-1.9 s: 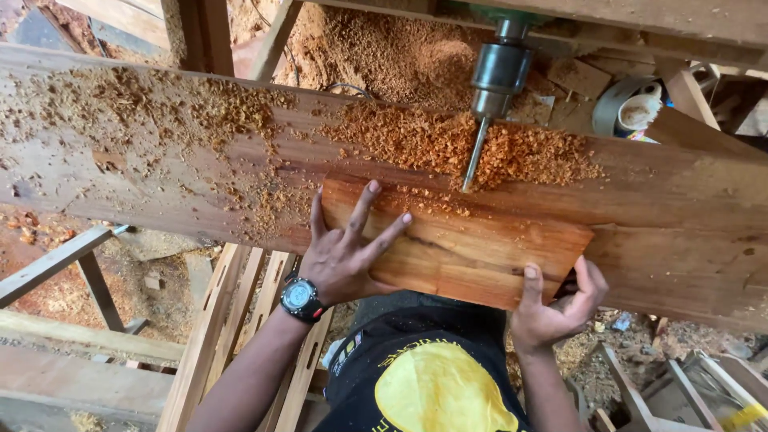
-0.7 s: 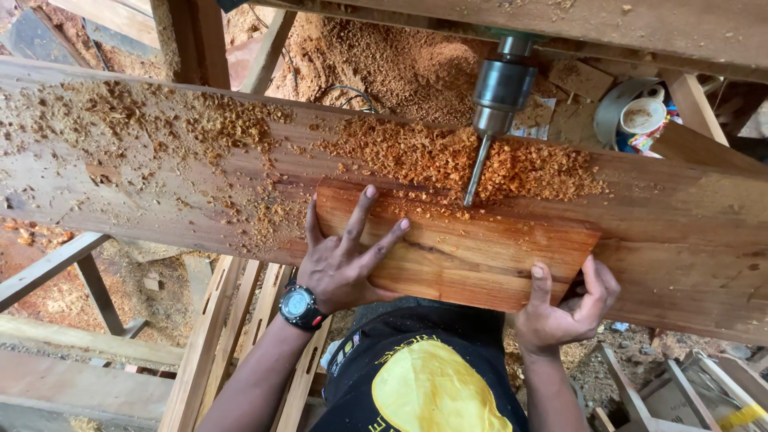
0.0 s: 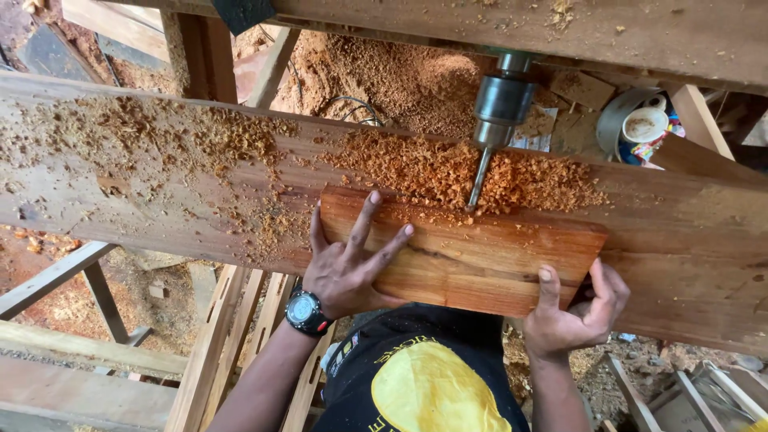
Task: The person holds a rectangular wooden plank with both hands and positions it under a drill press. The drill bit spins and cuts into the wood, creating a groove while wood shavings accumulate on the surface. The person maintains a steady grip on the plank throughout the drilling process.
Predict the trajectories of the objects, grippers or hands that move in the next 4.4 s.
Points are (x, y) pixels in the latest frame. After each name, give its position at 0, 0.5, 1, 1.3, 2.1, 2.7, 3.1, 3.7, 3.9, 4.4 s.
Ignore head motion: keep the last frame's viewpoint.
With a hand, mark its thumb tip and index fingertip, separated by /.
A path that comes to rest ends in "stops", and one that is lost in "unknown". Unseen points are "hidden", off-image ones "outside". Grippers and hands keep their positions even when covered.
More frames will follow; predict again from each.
short reddish-brown wooden plank: (457, 252) (461, 254) (452, 258) (443, 267) (444, 258) (454, 252) (459, 248) (439, 259) stops
left hand: (417, 312)/(409, 228) (420, 311)/(410, 224) (404, 297)/(411, 232) (393, 302)/(406, 240) (392, 298)/(404, 234) (414, 310)/(406, 226) (419, 310)/(409, 220) (390, 300)/(404, 233) stops
right hand: (547, 271)/(596, 262) (555, 264)/(605, 257) (539, 274)/(590, 266) (532, 281)/(585, 276) (533, 273)/(586, 267) (551, 272)/(595, 265) (555, 267)/(598, 261) (530, 277)/(577, 271) stops

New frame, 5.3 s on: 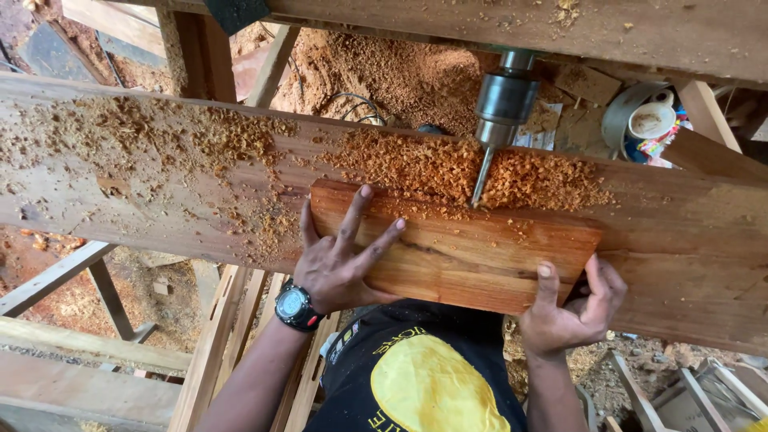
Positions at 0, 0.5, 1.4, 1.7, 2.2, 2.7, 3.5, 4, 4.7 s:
short reddish-brown wooden plank: (450, 248) (446, 252) (435, 255) (436, 255) (438, 251) (439, 245) (427, 260) (428, 253) (430, 252)
left hand: (410, 306)/(400, 221) (393, 295)/(402, 226) (387, 294)/(394, 232) (385, 294)/(393, 229) (389, 293)/(394, 227) (392, 289)/(398, 220) (376, 296)/(390, 235) (375, 292)/(385, 229) (380, 292)/(386, 228)
right hand: (547, 266)/(592, 258) (539, 269)/(586, 264) (523, 271)/(576, 264) (523, 272)/(577, 264) (525, 263)/(581, 256) (530, 260)/(586, 251) (515, 283)/(564, 275) (520, 271)/(567, 265) (522, 265)/(572, 259)

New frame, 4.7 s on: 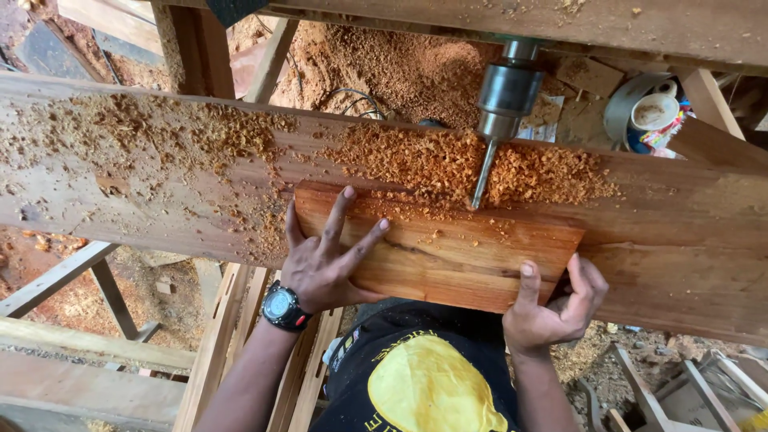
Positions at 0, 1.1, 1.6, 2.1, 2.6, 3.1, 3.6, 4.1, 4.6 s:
short reddish-brown wooden plank: (433, 248) (438, 241) (424, 259) (422, 247) (423, 245) (426, 244) (428, 239) (419, 252) (414, 245)
left hand: (383, 290)/(389, 225) (391, 289)/(393, 215) (373, 298)/(384, 236) (371, 287)/(380, 222) (374, 292)/(381, 223) (377, 288)/(381, 219) (385, 288)/(385, 212) (372, 293)/(379, 223) (367, 287)/(373, 219)
right hand: (527, 261)/(578, 254) (532, 252)/(582, 244) (517, 279)/(564, 272) (514, 271)/(563, 260) (516, 264)/(564, 256) (520, 257)/(568, 248) (524, 254)/(571, 242) (515, 275)/(558, 266) (512, 268)/(554, 258)

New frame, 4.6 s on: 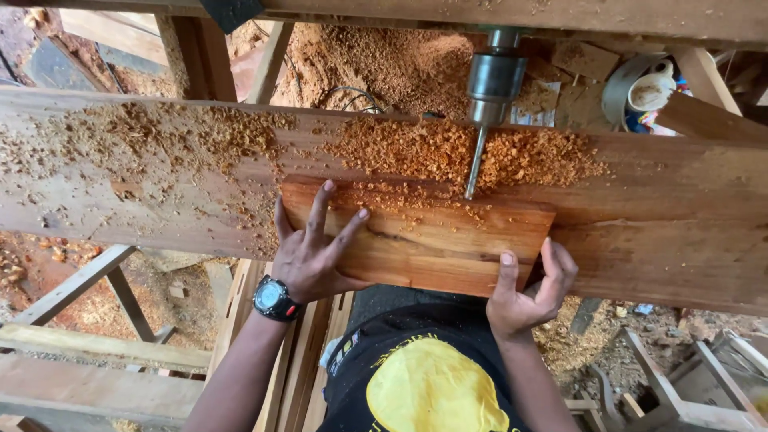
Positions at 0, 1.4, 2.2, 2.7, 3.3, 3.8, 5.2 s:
left hand: (371, 278)/(372, 211) (373, 274)/(372, 209) (378, 269)/(375, 198) (375, 267)/(372, 193) (383, 280)/(377, 209) stops
right hand: (507, 252)/(547, 240) (509, 243)/(547, 234) (513, 235)/(550, 225) (515, 231)/(579, 206) (510, 240)/(548, 217) (520, 248)/(557, 227) (517, 249)/(554, 235)

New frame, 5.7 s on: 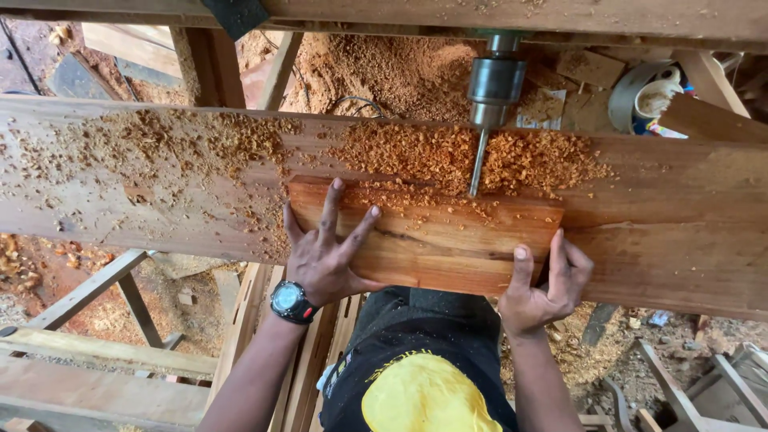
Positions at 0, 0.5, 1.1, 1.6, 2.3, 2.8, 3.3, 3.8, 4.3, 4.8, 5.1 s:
short reddish-brown wooden plank: (421, 235) (422, 233) (422, 231) (428, 254) (430, 232) (424, 233) (427, 237) (426, 235) stops
left hand: (390, 281)/(379, 210) (392, 281)/(381, 207) (390, 279)/(380, 204) (396, 291)/(396, 221) (402, 277)/(391, 205) (390, 278)/(384, 207) (391, 277)/(389, 207) (391, 278)/(383, 206) stops
right hand: (522, 248)/(560, 234) (525, 243)/(562, 229) (527, 239)/(571, 212) (514, 244)/(549, 225) (526, 210)/(551, 190) (517, 215)/(547, 198) (519, 225)/(542, 211) (521, 210)/(542, 195) (525, 205)/(543, 195) (523, 212)/(540, 207) (528, 194)/(539, 194)

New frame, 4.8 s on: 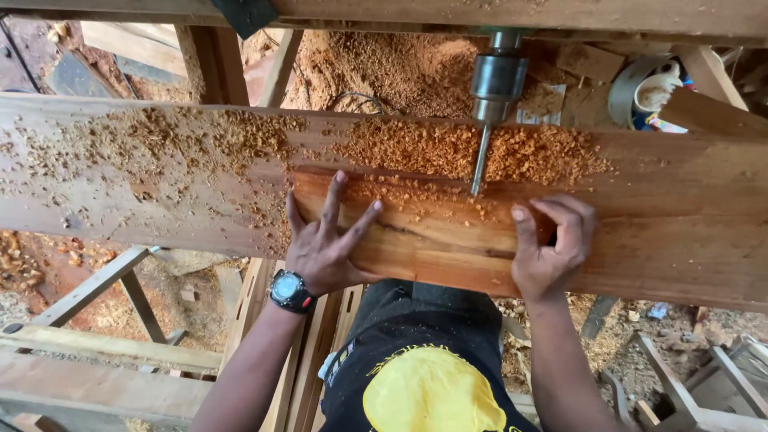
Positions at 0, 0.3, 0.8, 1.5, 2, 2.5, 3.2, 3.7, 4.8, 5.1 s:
left hand: (385, 270)/(385, 203) (389, 270)/(383, 198) (381, 276)/(382, 206) (389, 271)/(382, 198) (396, 285)/(410, 215) (409, 280)/(422, 213) (405, 276)/(423, 212) (400, 275)/(424, 210) (404, 276)/(420, 207) (406, 277)/(425, 206)
right hand: (520, 207)/(536, 201) (524, 189)/(535, 189) (518, 204)/(532, 207) (525, 189)/(539, 194) (520, 214)/(533, 220) (529, 200)/(544, 213) (531, 198)/(547, 215) (529, 198)/(547, 215) (529, 183)/(545, 202) (534, 186)/(548, 203)

